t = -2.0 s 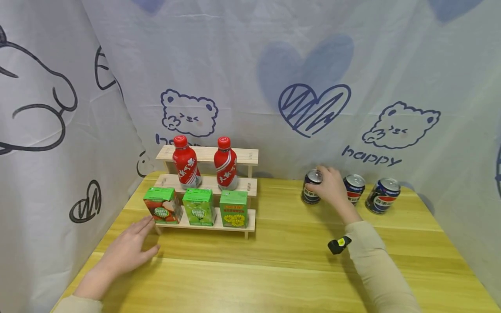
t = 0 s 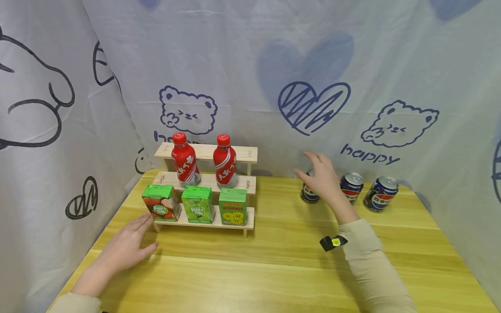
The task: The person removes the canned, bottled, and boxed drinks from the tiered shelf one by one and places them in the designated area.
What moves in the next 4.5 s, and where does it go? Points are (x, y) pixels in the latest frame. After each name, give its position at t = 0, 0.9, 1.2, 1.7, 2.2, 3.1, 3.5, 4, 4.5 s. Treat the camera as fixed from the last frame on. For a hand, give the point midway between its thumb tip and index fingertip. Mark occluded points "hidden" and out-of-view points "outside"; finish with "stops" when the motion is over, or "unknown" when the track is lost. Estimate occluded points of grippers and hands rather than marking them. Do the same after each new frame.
red bottle with white stripes: (225, 163) (225, 163) (225, 163) (225, 163) (225, 162) (238, 161) (258, 164) (281, 173) (306, 190)
right hand: (295, 161) (260, 156) (245, 156) (229, 156) (222, 154) (234, 153) (253, 156) (275, 168) (299, 183)

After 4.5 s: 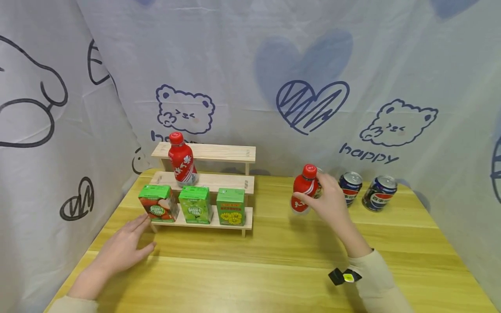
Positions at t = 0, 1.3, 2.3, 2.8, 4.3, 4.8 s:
red bottle with white stripes: (305, 190) (360, 207) (376, 211) stops
right hand: (297, 183) (351, 199) (367, 202) (373, 198) (304, 172) (266, 168)

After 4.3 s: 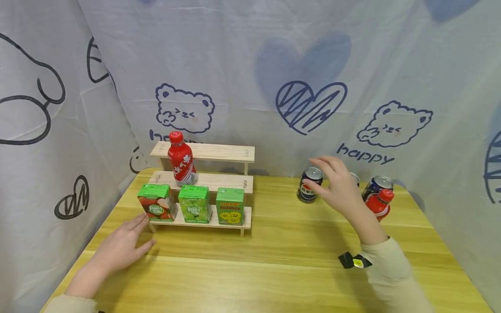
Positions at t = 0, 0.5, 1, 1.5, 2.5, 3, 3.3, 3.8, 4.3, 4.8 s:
red bottle with white lettering: (182, 160) (182, 160) (182, 160) (182, 160) (180, 159) (179, 158) (178, 158) (177, 160) (187, 161) (203, 162)
right hand: (303, 171) (265, 168) (233, 168) (203, 162) (182, 153) (180, 154) (180, 155) (178, 158) (188, 159) (202, 160)

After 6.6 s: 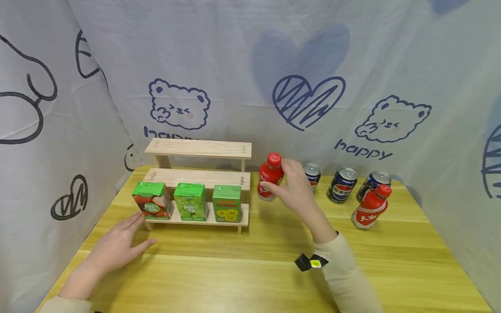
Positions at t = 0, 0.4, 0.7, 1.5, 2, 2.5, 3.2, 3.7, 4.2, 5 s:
red bottle with white lettering: (270, 177) (284, 188) (293, 193) (317, 202) (324, 202) stops
right hand: (265, 174) (278, 184) (287, 188) (311, 196) (317, 196) (320, 193) (326, 191) (326, 181) (308, 173) (256, 183)

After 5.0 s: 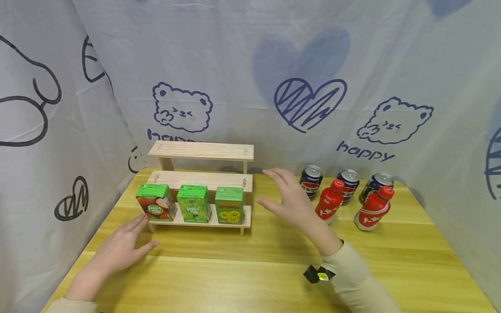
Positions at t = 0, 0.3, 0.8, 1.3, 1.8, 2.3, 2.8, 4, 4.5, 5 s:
green drink carton with yellow flowers: (229, 205) (229, 205) (229, 205) (229, 206) (229, 206) (230, 208) (242, 210) (304, 226) (332, 232) (355, 235)
right hand: (258, 184) (244, 190) (229, 193) (224, 193) (224, 196) (225, 200) (237, 203) (296, 218) (323, 223) (346, 226)

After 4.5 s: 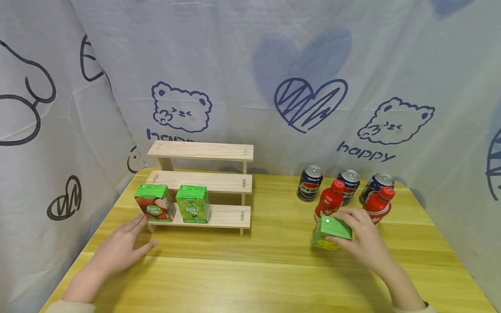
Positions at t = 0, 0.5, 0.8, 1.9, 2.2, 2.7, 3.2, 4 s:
green drink carton with yellow flowers: (332, 233) (355, 236) (367, 237) (392, 241) stops
right hand: (323, 224) (346, 227) (357, 228) (385, 232) (389, 230) (385, 226) (378, 223) (382, 212)

